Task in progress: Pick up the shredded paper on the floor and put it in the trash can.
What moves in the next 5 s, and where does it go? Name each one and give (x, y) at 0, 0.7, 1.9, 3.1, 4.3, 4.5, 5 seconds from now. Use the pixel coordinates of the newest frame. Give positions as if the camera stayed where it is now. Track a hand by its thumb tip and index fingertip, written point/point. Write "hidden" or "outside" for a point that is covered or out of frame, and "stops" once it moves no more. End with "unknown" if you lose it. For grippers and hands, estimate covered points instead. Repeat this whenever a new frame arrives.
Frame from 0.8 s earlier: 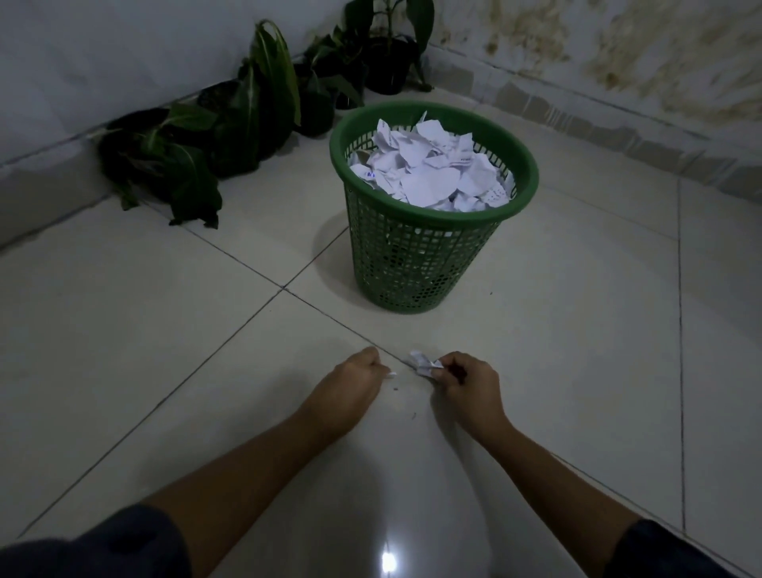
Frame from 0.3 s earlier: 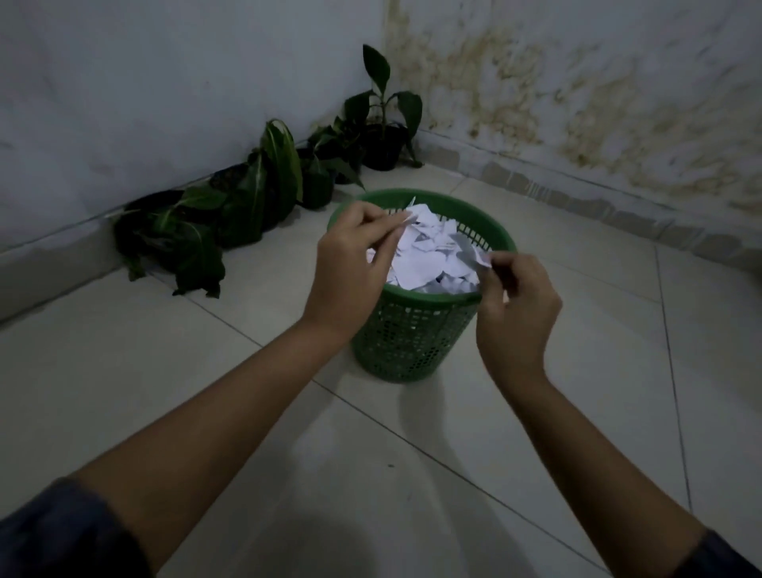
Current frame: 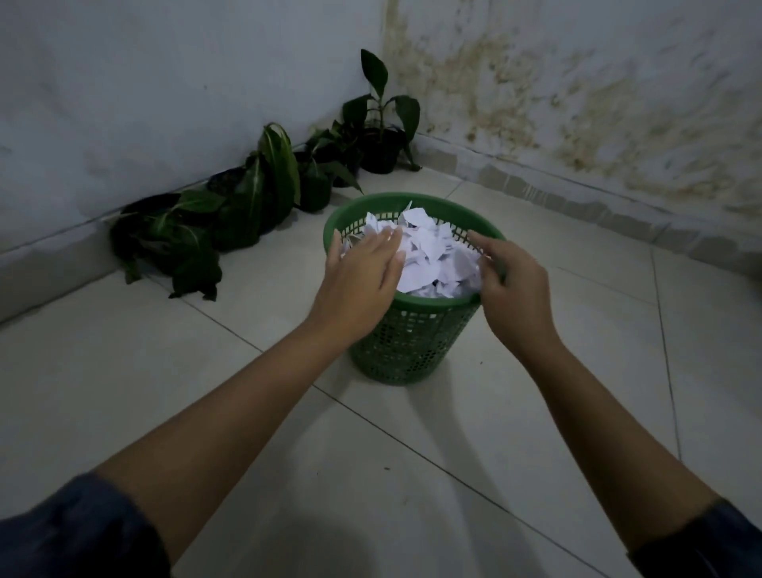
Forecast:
left hand: (397, 246)/(397, 217) (375, 456)/(379, 422) (376, 508)/(368, 462) (351, 468)/(354, 461) (399, 220)/(408, 219) (391, 236)/(381, 243) (385, 233)/(375, 221)
right hand: (488, 254)/(476, 229) (467, 374)/(478, 352) (368, 514)/(368, 465) (388, 456)/(375, 460) (446, 240)/(439, 237) (442, 235)/(450, 251) (462, 246)/(464, 229)

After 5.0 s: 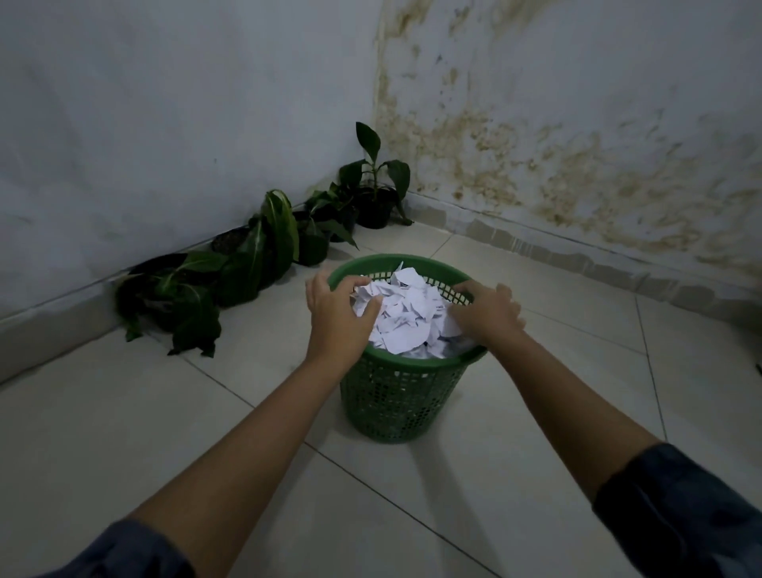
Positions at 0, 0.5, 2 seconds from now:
green plastic mesh trash can: (401, 349) (394, 331) (500, 34)
left hand: (378, 296)/(369, 285) (360, 264)/(342, 259) outside
right hand: (450, 306)/(452, 289) (451, 284)/(444, 272) (569, 12)/outside

